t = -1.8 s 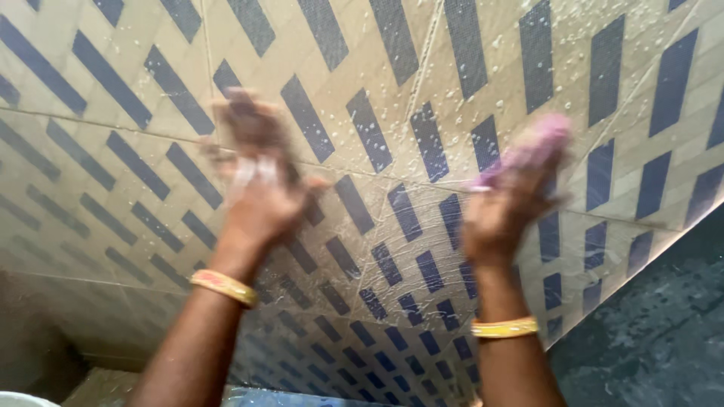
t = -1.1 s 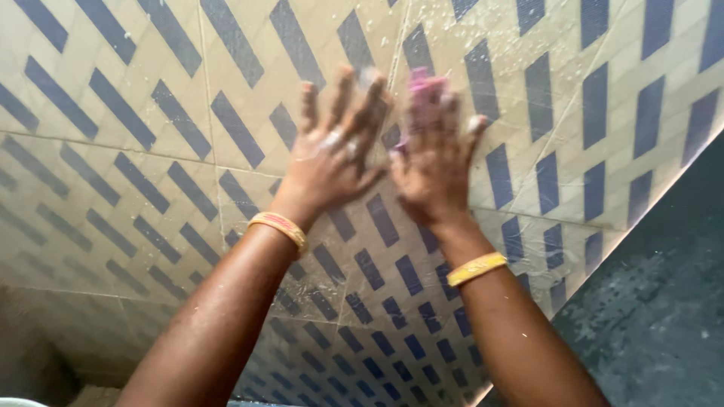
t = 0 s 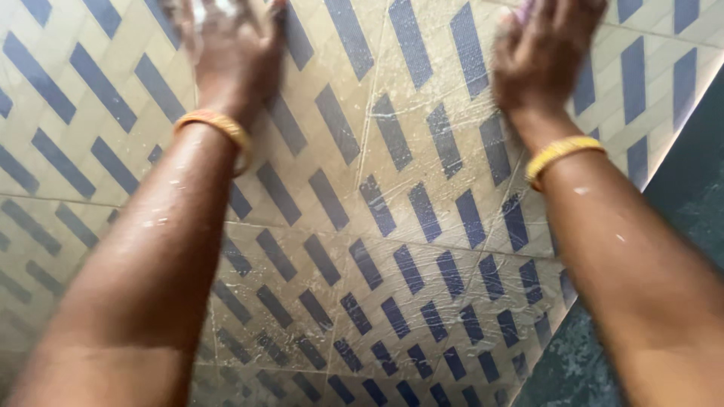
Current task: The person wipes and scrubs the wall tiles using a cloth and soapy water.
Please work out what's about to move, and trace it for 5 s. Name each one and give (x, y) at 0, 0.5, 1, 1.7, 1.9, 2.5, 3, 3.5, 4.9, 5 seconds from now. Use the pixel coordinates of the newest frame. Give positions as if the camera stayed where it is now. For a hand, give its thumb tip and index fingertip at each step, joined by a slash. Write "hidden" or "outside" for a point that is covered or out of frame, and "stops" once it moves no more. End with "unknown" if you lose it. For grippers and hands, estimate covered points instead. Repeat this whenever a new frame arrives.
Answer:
pink cloth: (525, 11) (354, 207) (526, 161) (425, 243) (523, 179) (314, 153) (439, 277) (527, 91) (520, 75) (446, 45)
left hand: outside (355, 240)/(350, 185) (396, 189)/(429, 147) (314, 298)/(358, 285) (319, 175)/(342, 123) (317, 239)/(296, 194) (355, 355)/(382, 338) (392, 155)/(396, 83) (429, 151)/(420, 66) (371, 143)/(344, 64)
right hand: (514, 16)/outside (363, 233)/(353, 201) (507, 186)/(526, 140) (422, 274)/(415, 239) (506, 207)/(525, 165) (315, 188)/(310, 144) (429, 306)/(426, 273) (483, 124)/(532, 78) (484, 104)/(533, 45) (416, 100)/(450, 34)

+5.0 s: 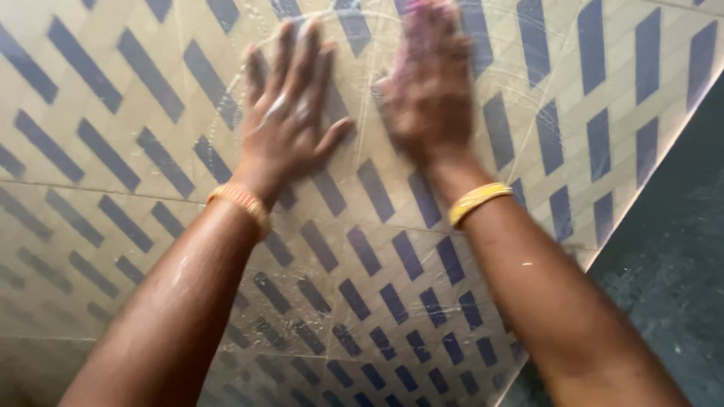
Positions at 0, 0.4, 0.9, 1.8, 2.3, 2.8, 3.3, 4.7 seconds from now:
pink cloth: (416, 23) (331, 97) (588, 104) (529, 24) (601, 99) (519, 251) (584, 46) (395, 82)
left hand: (351, 118)/(322, 44) (305, 209)/(284, 149) (471, 185)/(489, 123) (461, 152)/(467, 80) (505, 180)/(544, 113) (430, 290)/(469, 252) (489, 157)/(522, 86) (376, 173)/(356, 108)
right hand: (392, 76)/(419, 12) (329, 133)/(334, 77) (543, 107)/(607, 83) (474, 57)/(519, 4) (567, 93)/(633, 82) (493, 236)/(546, 241) (547, 55)/(613, 28) (379, 107)/(401, 56)

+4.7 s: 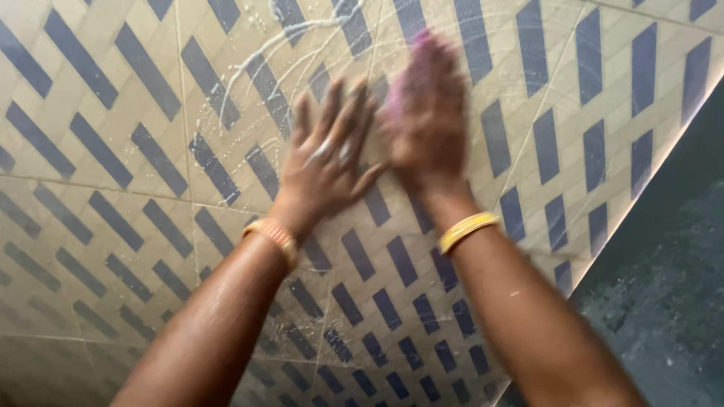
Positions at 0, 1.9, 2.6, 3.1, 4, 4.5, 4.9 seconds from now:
pink cloth: (413, 70) hidden (555, 220) (589, 125) (537, 166) (401, 235) (305, 283)
left hand: (388, 164)/(371, 96) (362, 154)/(334, 90) (440, 293)/(482, 253) (468, 224)/(503, 176) (423, 278)/(442, 227) (272, 174)/(217, 131) (333, 357)/(322, 310)
right hand: (395, 95)/(421, 43) (334, 47)/(353, 20) (511, 221)/(571, 207) (540, 124)/(603, 106) (501, 178)/(536, 148) (254, 82)/(262, 65) (316, 306)/(295, 282)

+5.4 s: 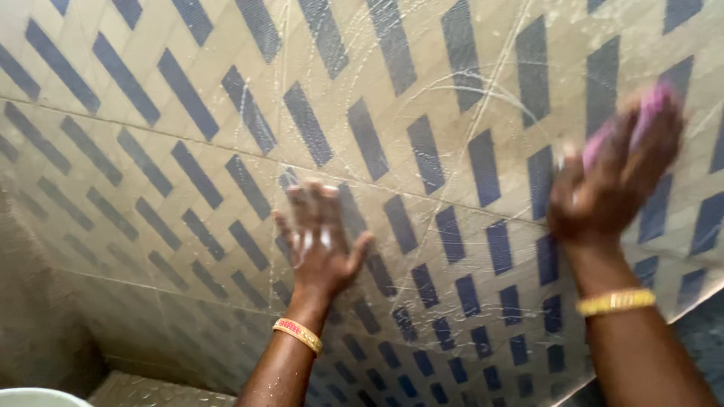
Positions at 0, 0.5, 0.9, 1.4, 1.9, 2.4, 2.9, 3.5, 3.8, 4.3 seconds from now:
pink cloth: (628, 127) (384, 142) (201, 153) (214, 196) (224, 231) (517, 265) (517, 261) (624, 257) (492, 238) (544, 284)
left hand: (374, 236)/(333, 192) (318, 238)/(262, 221) (243, 236)/(194, 241) (227, 239)/(186, 250) (281, 238)/(228, 238) (425, 308)/(432, 273) (375, 238)/(341, 203) (376, 217)/(352, 178) (405, 272)/(408, 227) (373, 250)/(362, 213)
right hand: (585, 148)/(633, 109) (240, 31)/(242, 49) (239, 155)/(213, 140) unknown

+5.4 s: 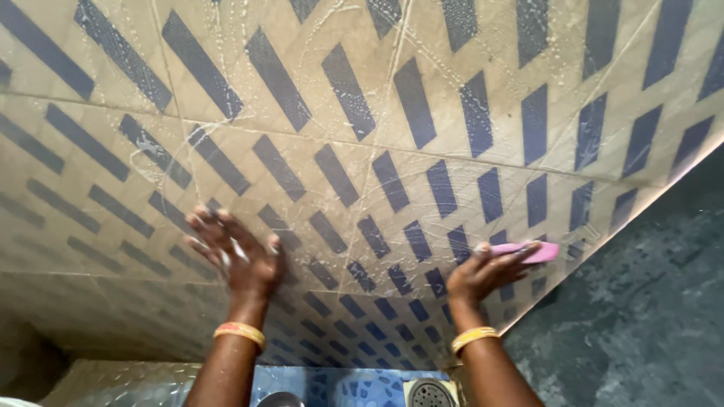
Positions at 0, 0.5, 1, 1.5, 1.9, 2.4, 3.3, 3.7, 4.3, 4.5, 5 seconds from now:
pink cloth: (525, 252) (412, 229) (426, 253) (383, 202) (510, 197) (358, 188) (344, 204) (536, 179) (323, 235) (412, 186) (407, 182)
left hand: (277, 233)/(220, 209) (353, 265)/(353, 226) (291, 216)/(239, 236) (340, 207)/(338, 207) (332, 211)/(282, 139) (347, 252)/(344, 186) (324, 250)/(321, 177) (256, 221)/(176, 122) (324, 258)/(321, 176) (283, 232)/(250, 131) (303, 229)/(256, 137)
right hand: (486, 244)/(537, 245) (397, 244)/(425, 212) (435, 252)/(442, 264) (394, 199)/(372, 196) (498, 213)/(552, 188) (380, 224)/(366, 182) (358, 234)/(341, 198) (504, 190)/(549, 168) (338, 257)/(326, 225) (404, 216)/(419, 186) (390, 207)/(416, 180)

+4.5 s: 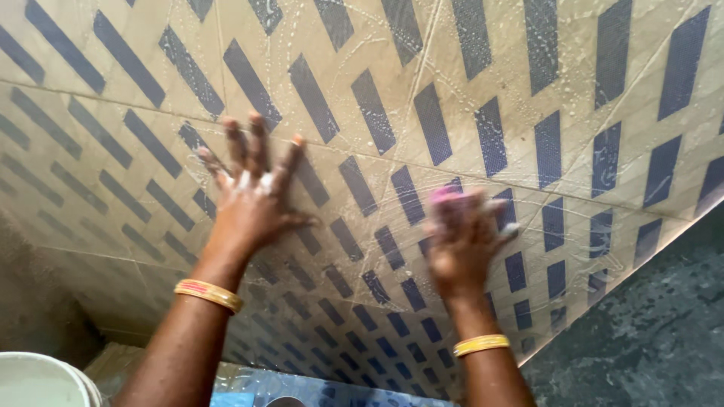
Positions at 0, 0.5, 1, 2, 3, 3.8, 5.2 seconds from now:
pink cloth: (448, 201) (443, 197) (536, 191) (580, 211) (506, 208) (564, 238) (493, 208)
left hand: (318, 233)/(300, 134) (336, 232)/(305, 141) (314, 228)/(288, 128) (328, 216)/(271, 128) (354, 230)/(321, 146) (339, 199)/(277, 135) (348, 218)/(330, 166)
right hand: (436, 230)/(456, 202) (423, 219)/(453, 195) (510, 208)/(538, 182) (544, 214)/(599, 204) (472, 220)/(521, 200) (543, 235)/(596, 234) (475, 228)/(495, 200)

